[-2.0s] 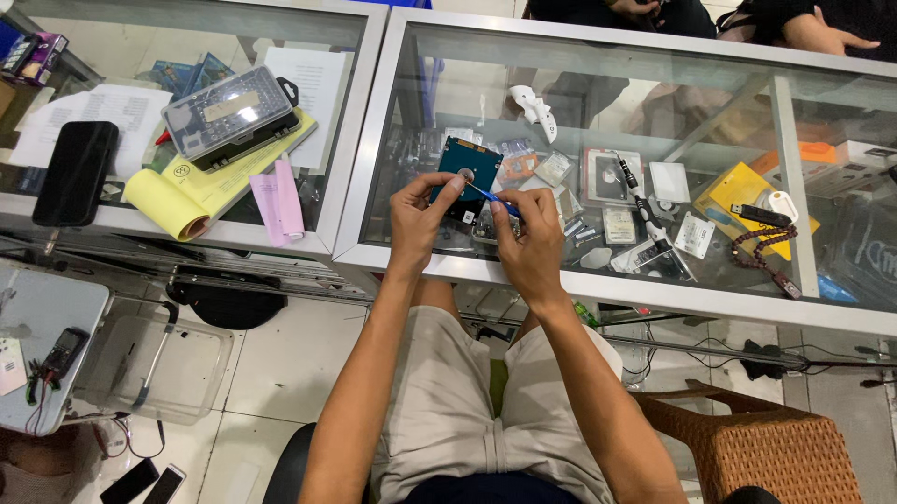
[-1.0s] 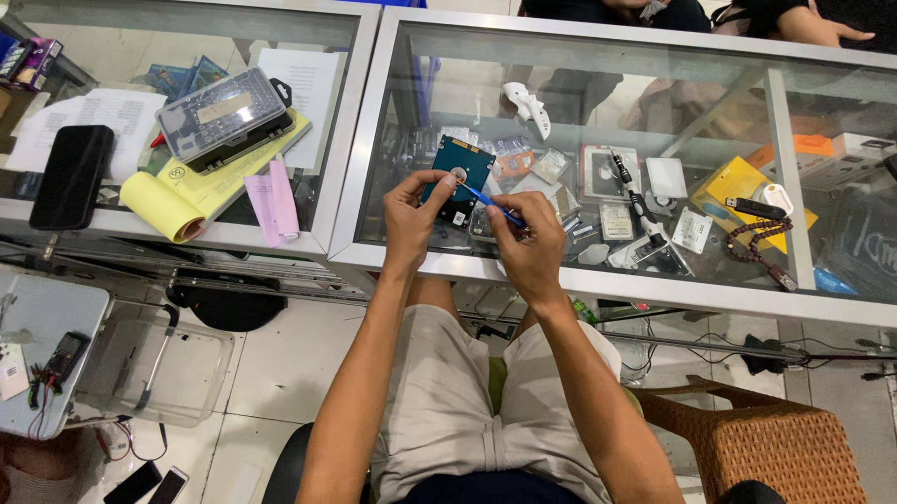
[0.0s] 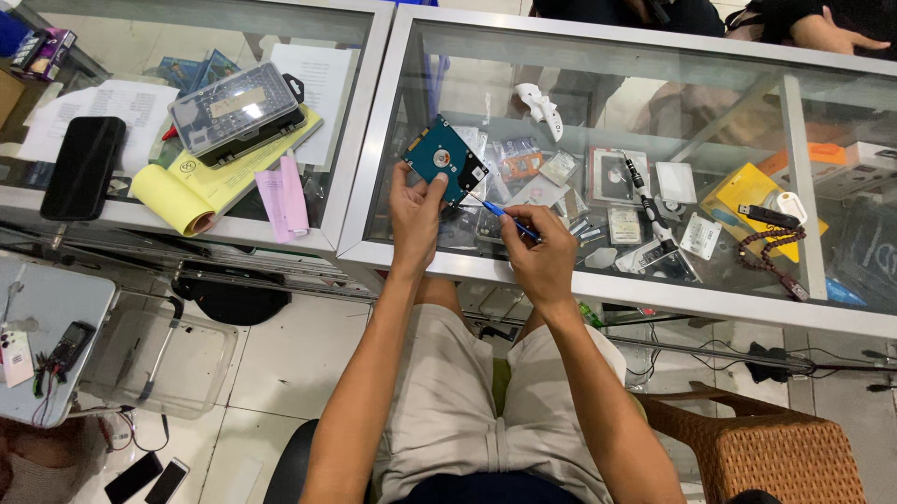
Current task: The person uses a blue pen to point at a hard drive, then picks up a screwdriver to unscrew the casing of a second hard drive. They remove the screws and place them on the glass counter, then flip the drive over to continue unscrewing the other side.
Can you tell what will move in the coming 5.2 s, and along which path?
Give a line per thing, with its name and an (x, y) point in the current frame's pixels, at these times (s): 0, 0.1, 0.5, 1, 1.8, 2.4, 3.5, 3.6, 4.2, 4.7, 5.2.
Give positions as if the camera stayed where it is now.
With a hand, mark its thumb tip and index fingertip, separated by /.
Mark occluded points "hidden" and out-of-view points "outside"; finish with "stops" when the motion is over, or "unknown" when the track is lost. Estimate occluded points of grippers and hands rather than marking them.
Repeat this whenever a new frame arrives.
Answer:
hard drive with teal circuit board and silver cover: (444, 161) (445, 161) (448, 161) (457, 164) (453, 163) (451, 162) (433, 169) (433, 169) (470, 179) (473, 188) (461, 185)
small blue screwdriver: (506, 217) (506, 218) (504, 218) (500, 216) (496, 210) (493, 208) (578, 247) (568, 249) (547, 207) (536, 211) (515, 199)
left hand: (444, 174)/(424, 157) (445, 176)/(426, 158) (448, 176)/(429, 159) (454, 183)/(439, 161) (451, 180)/(433, 159) (448, 179)/(430, 158) (422, 177)/(378, 141) (423, 176)/(375, 139) (490, 203)/(486, 181) (492, 208)/(485, 194) (469, 189)/(470, 182)
right hand: (505, 213)/(506, 210) (504, 213)/(504, 212) (503, 214)/(505, 214) (499, 220)/(502, 212) (483, 212)/(498, 201) (479, 212)/(496, 203) (562, 260)/(563, 250) (555, 259)/(559, 244) (523, 206)/(517, 210) (499, 203)/(497, 205) (490, 201)/(484, 187)

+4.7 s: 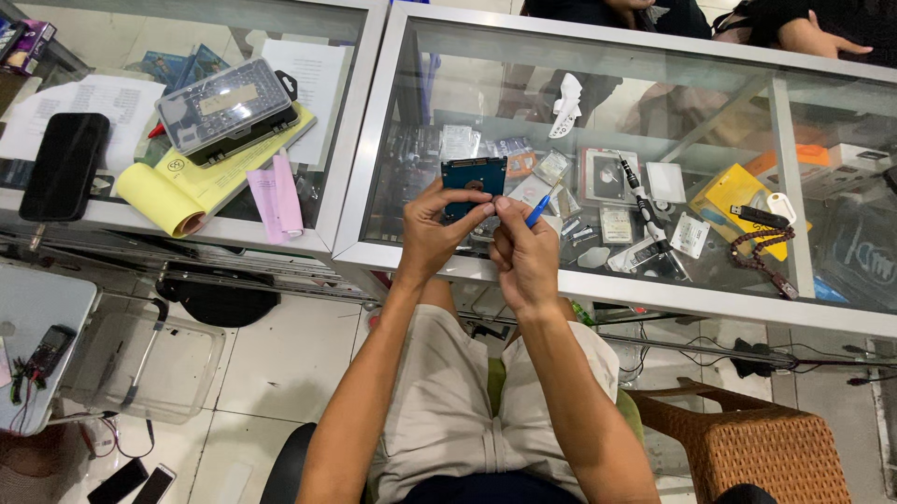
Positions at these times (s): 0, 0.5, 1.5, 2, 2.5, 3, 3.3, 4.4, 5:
hard drive with teal circuit board and silver cover: (474, 188) (460, 185) (449, 179) (448, 180) (451, 180) (447, 170) stops
small blue screwdriver: (537, 211) (516, 199) (489, 200) (491, 203) (487, 193) (516, 216) (501, 232) (461, 223) (466, 225)
left hand: (493, 208)/(486, 194) (469, 189)/(470, 182) (450, 180)/(448, 172) (455, 181)/(452, 171) (451, 174)/(456, 166) (438, 177)/(412, 153) (430, 171)/(427, 153) stops
right hand: (500, 203)/(497, 205) (491, 201)/(485, 187) (492, 205)/(486, 189) (490, 207)/(491, 194) (496, 196)/(491, 191) (517, 219)/(521, 210) (498, 231)/(502, 223) (463, 229)/(466, 226) (455, 228)/(473, 218)

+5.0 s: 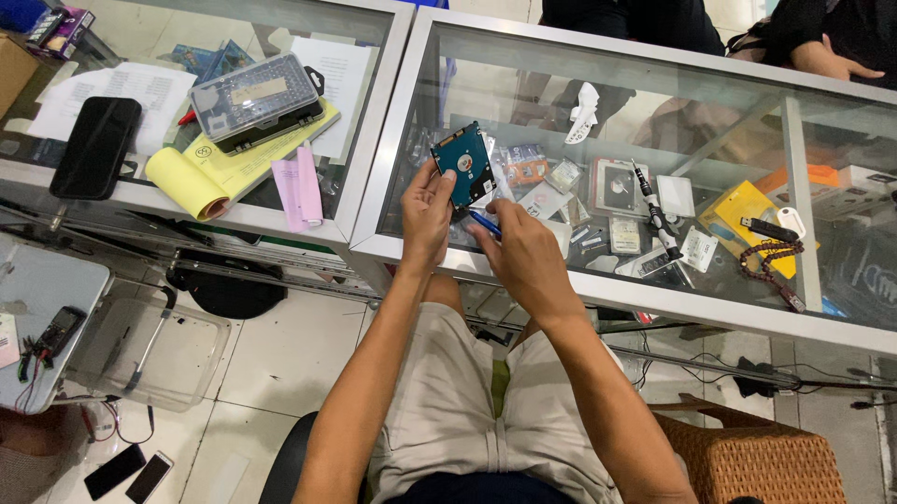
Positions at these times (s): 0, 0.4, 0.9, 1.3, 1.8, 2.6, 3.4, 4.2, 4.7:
hard drive with teal circuit board and silver cover: (464, 165) (464, 165) (462, 166) (462, 167) (441, 166) (456, 203) (458, 204) (458, 194) (481, 195)
small blue screwdriver: (484, 221) (481, 221) (478, 218) (477, 216) (518, 216) (553, 212) (556, 216) hidden hidden
left hand: (453, 172)/(449, 150) (452, 171)/(449, 151) (452, 170)/(448, 152) (452, 171)/(448, 151) (424, 168)/(418, 150) (420, 166)/(475, 162) (422, 163)/(481, 163) (458, 179)/(442, 143) (506, 185)/(503, 171)
right hand: (473, 224)/(490, 216) (475, 229)/(484, 221) (472, 215)/(494, 228) (473, 221)/(485, 223) (512, 215)/(523, 221) (560, 217)/(563, 219) (559, 220)/(565, 211) (529, 166)/(533, 171) (502, 172)/(508, 180)

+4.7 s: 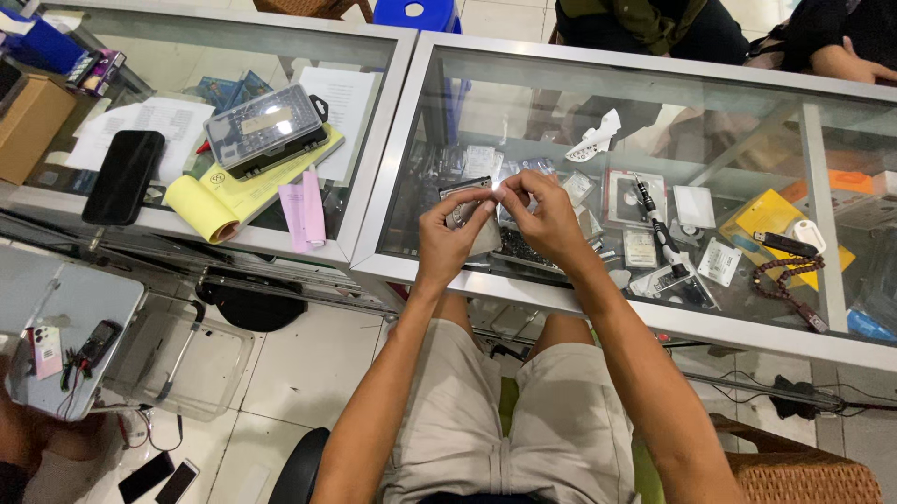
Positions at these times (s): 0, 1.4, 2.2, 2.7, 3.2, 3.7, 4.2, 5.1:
black and silver precision screwdriver: (657, 225) hidden (522, 230) (530, 231) (527, 232) (607, 214) (605, 208) (607, 215)
left hand: (498, 205)/(493, 192) (471, 190)/(473, 192) (469, 192)/(468, 193) (476, 194)/(473, 193) (470, 190)/(474, 199) (458, 188)/(473, 186) (446, 201)/(463, 179) (482, 217)/(457, 174)
right hand: (495, 192)/(501, 200) (598, 211)/(601, 201) (523, 232)/(524, 221) (532, 240)/(531, 225) (528, 241)/(529, 227) (609, 219)/(616, 212) (605, 220)/(614, 210) (508, 193)/(516, 196)

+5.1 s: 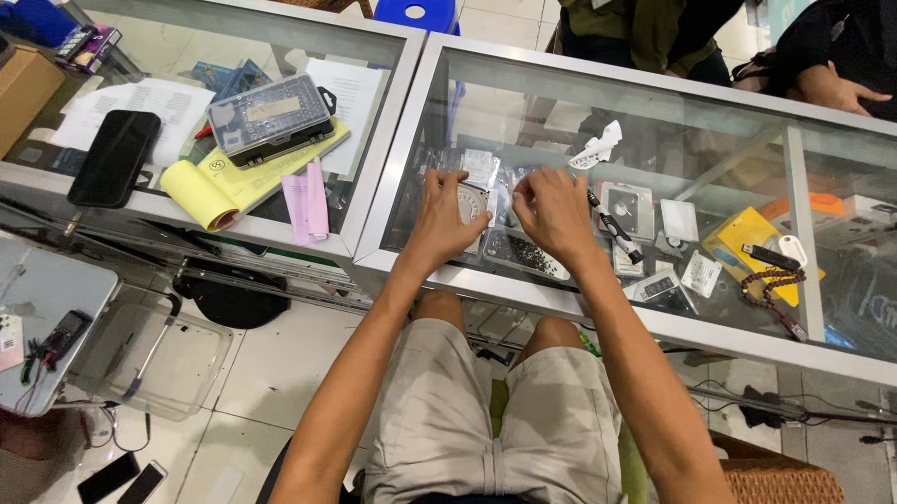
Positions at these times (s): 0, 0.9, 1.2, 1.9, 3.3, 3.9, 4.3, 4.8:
left hand: (488, 218)/(465, 175) (454, 251)/(437, 181) (452, 247)/(430, 175) (446, 247)/(432, 196) (453, 245)/(444, 206) stops
right hand: (516, 197)/(523, 199) (491, 185)/(494, 188) (459, 189)/(459, 188) (453, 196)/(461, 192) (510, 189)/(510, 183) (498, 191)/(505, 190) (496, 186)/(498, 178) (489, 194)/(488, 187)

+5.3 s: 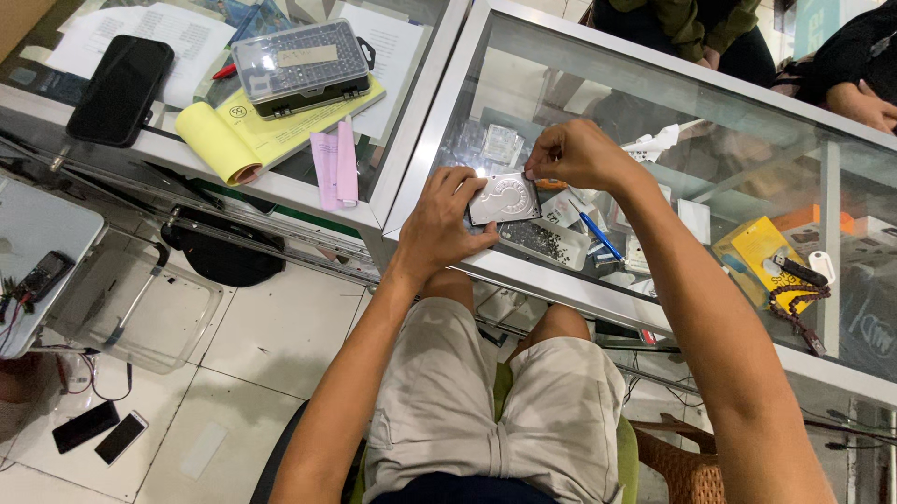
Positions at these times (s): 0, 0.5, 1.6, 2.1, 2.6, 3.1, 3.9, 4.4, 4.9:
left hand: (492, 227)/(487, 187) (490, 227)/(487, 186) (491, 225)/(487, 186) (494, 226)/(487, 187) (499, 221)/(485, 185) (483, 209)/(482, 181) (490, 220)/(486, 196) (482, 211)/(485, 196) (480, 209)/(485, 195)
right hand: (528, 177)/(532, 170) (527, 180)/(531, 171) (531, 166)/(542, 169) (545, 174)/(546, 169) (586, 182)/(585, 179) (592, 194)/(591, 185) (533, 220)/(534, 215) (494, 224)/(497, 221) (493, 230)/(491, 229)

